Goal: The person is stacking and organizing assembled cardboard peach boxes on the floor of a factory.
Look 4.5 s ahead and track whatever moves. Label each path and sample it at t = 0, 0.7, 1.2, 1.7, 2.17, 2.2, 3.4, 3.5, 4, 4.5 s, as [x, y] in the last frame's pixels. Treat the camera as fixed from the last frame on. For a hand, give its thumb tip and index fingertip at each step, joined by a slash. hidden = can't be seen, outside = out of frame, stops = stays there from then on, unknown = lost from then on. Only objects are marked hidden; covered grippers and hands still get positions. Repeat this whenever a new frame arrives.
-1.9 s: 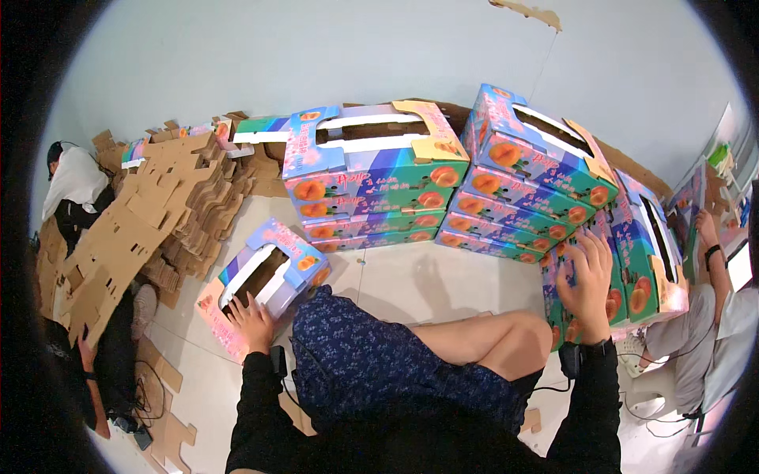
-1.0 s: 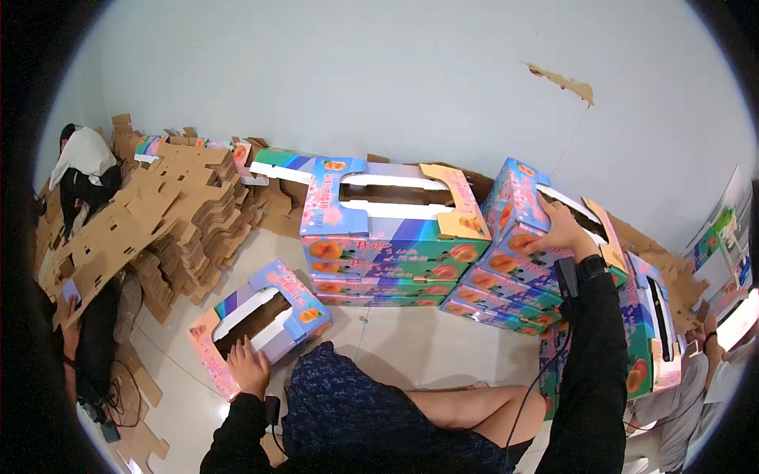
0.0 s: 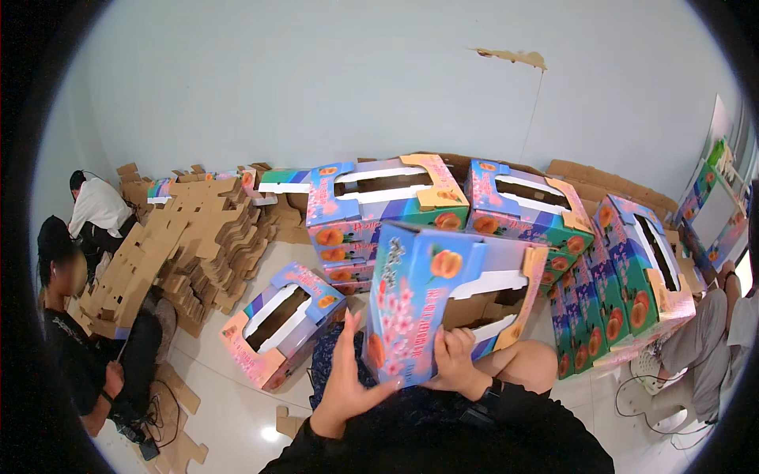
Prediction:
colorful cardboard peach box: [451, 302] [304, 278] [235, 328] [261, 315] [269, 310] stops
left hand: [401, 385]/[349, 316] [244, 393]/[244, 376] [213, 399]/[220, 388] [211, 358]/[219, 353] [224, 354]/[233, 352] [225, 354]/[233, 353] [225, 353]/[226, 353] [230, 351]/[215, 351] [417, 344]/[416, 333] [426, 364]/[423, 358]
right hand: [412, 374]/[436, 331] [411, 403]/[438, 351] [423, 364]/[429, 342] [423, 364]/[428, 347] [423, 365]/[425, 352] [423, 365]/[425, 352] [421, 369]/[423, 363] [423, 368]/[425, 362] [420, 372]/[419, 364] [424, 378]/[426, 376]

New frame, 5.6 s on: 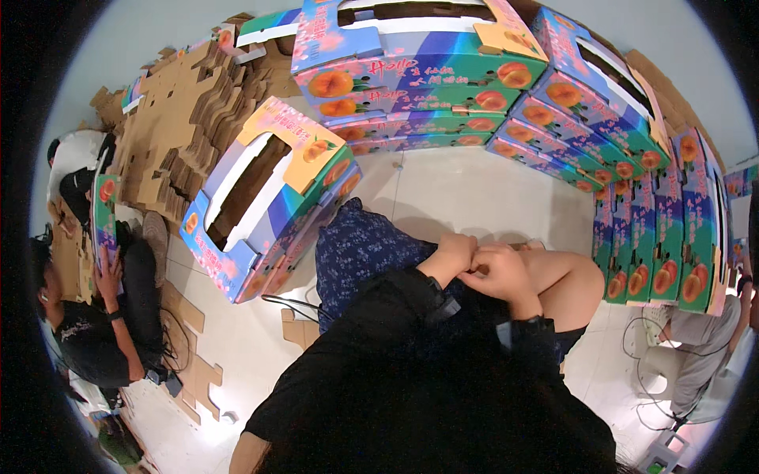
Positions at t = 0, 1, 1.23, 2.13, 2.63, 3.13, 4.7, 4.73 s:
colorful cardboard peach box: [415, 41] [408, 37] [418, 58] [609, 242] [521, 226] [470, 256] [478, 256] [475, 260]
left hand: [468, 262]/[468, 247] [478, 271]/[478, 263] [477, 270]/[478, 262] [456, 248]/[466, 225] [309, 295]/[317, 236] [354, 294]/[325, 243] [354, 403]/[310, 254] [356, 407]/[310, 260]
right hand: [466, 275]/[481, 267] [451, 77]/[441, 11] [481, 106]/[457, 30] [598, 314]/[631, 284] [522, 309]/[559, 271] [489, 332]/[522, 284] [569, 291]/[561, 279] [567, 291]/[562, 279]

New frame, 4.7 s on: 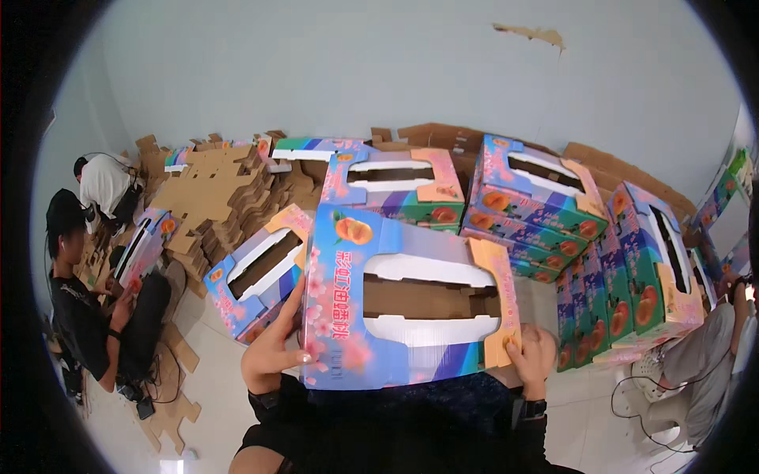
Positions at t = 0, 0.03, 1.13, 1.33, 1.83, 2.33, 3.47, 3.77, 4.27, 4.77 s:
colorful cardboard peach box: [413, 302] [411, 306] [382, 287] [406, 276] [508, 233] [502, 256] [494, 245] [466, 235] [494, 230] [469, 209]
left hand: [310, 361]/[307, 282] [310, 365]/[306, 283] [247, 355]/[251, 310] [259, 344]/[274, 302] [403, 313]/[386, 240] [417, 340]/[398, 259] [378, 311]/[382, 271] [323, 296]/[317, 261] [285, 300]/[323, 231] [446, 315]/[433, 271]
right hand: [509, 344]/[508, 342] [508, 345]/[508, 342] [536, 320]/[517, 291] [555, 323]/[535, 297] [631, 288]/[622, 261] [587, 296]/[581, 282] [586, 299]/[577, 283] [560, 296]/[551, 280] [563, 280]/[542, 268] [542, 286]/[519, 267]

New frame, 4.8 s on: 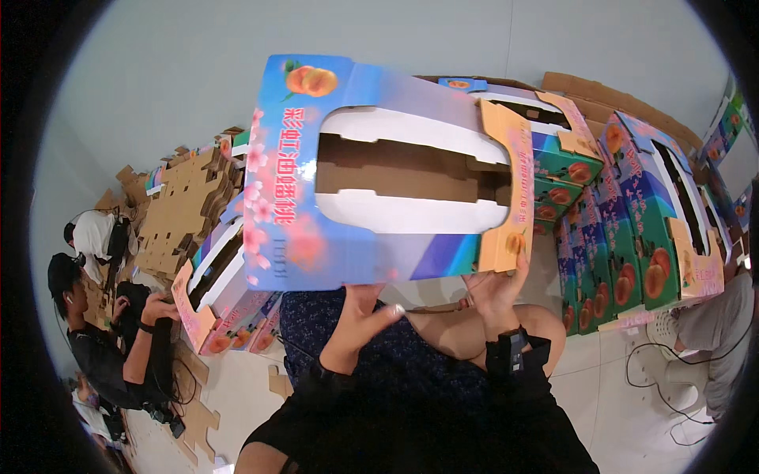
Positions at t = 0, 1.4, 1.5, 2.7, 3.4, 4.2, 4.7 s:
colorful cardboard peach box: [397, 178] [318, 130] [333, 125] [348, 138] [336, 131] stops
colorful cardboard peach box: [223, 284] [223, 284] [223, 284] [223, 284] [232, 267] [237, 273] [332, 268]
left hand: [397, 306]/[379, 255] [288, 146]/[292, 149] [300, 132]/[306, 137] [322, 144]/[351, 168] [269, 263]/[249, 250] [266, 345]/[221, 304] [334, 339]/[329, 291]
right hand: [525, 250]/[496, 227] [504, 271]/[441, 266] [507, 268]/[443, 263] [499, 256]/[457, 255] [487, 260]/[449, 261] [389, 325]/[384, 282] [447, 389]/[477, 294]

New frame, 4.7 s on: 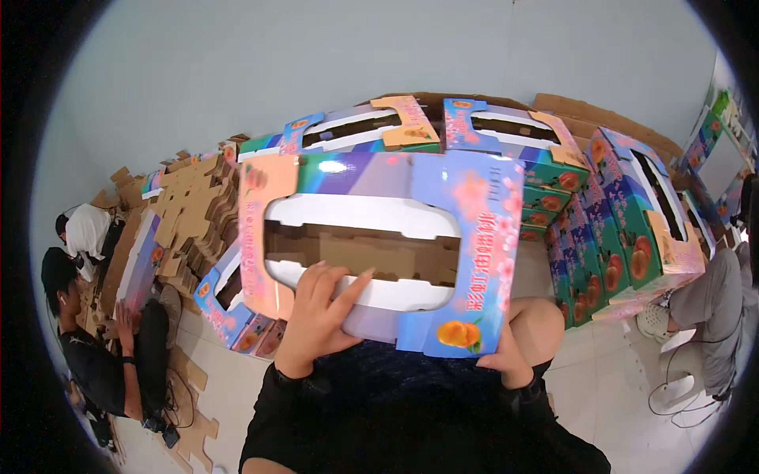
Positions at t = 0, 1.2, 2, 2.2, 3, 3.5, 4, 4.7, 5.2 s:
colorful cardboard peach box: [379, 249] [511, 115] [513, 123] [506, 124] [427, 265] [379, 246] [370, 210] [501, 126] [516, 126]
left hand: [365, 325]/[370, 273] [367, 300]/[361, 288] [365, 292]/[361, 285] [365, 292]/[362, 285] [351, 275]/[361, 245] [289, 279]/[317, 268] [366, 297]/[364, 265] [416, 289]/[408, 277] [433, 292]/[426, 290]
right hand: [472, 365]/[489, 283] [620, 160]/[598, 158] [522, 169]/[510, 129] [524, 168]/[510, 132] [503, 280]/[503, 280] [445, 265]/[467, 211] [463, 331]/[431, 291] [587, 201]/[558, 188] [535, 153]/[577, 141]

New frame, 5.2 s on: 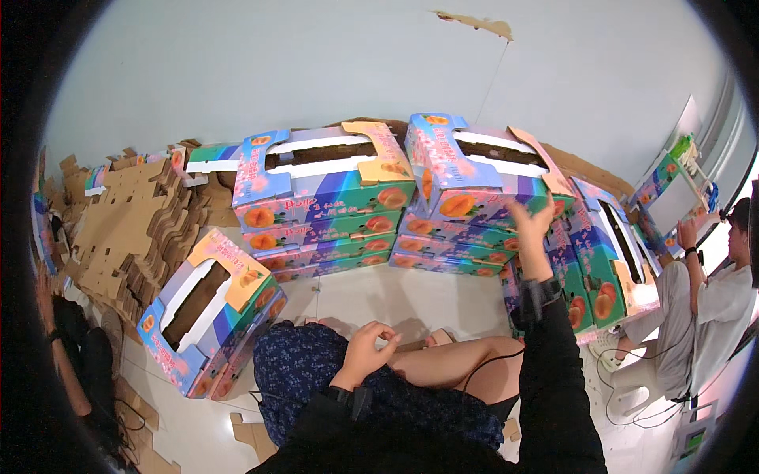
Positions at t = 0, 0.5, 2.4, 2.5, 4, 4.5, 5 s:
left hand: [399, 337]/[391, 334] [402, 345]/[398, 342] [395, 352]/[394, 342] [395, 352]/[393, 343] [391, 360]/[390, 356] stops
right hand: [508, 200]/[548, 190] [481, 197]/[477, 159] [406, 326]/[411, 321] [405, 325]/[410, 320] [503, 230]/[527, 207] [509, 227]/[531, 204] [493, 236]/[499, 228]

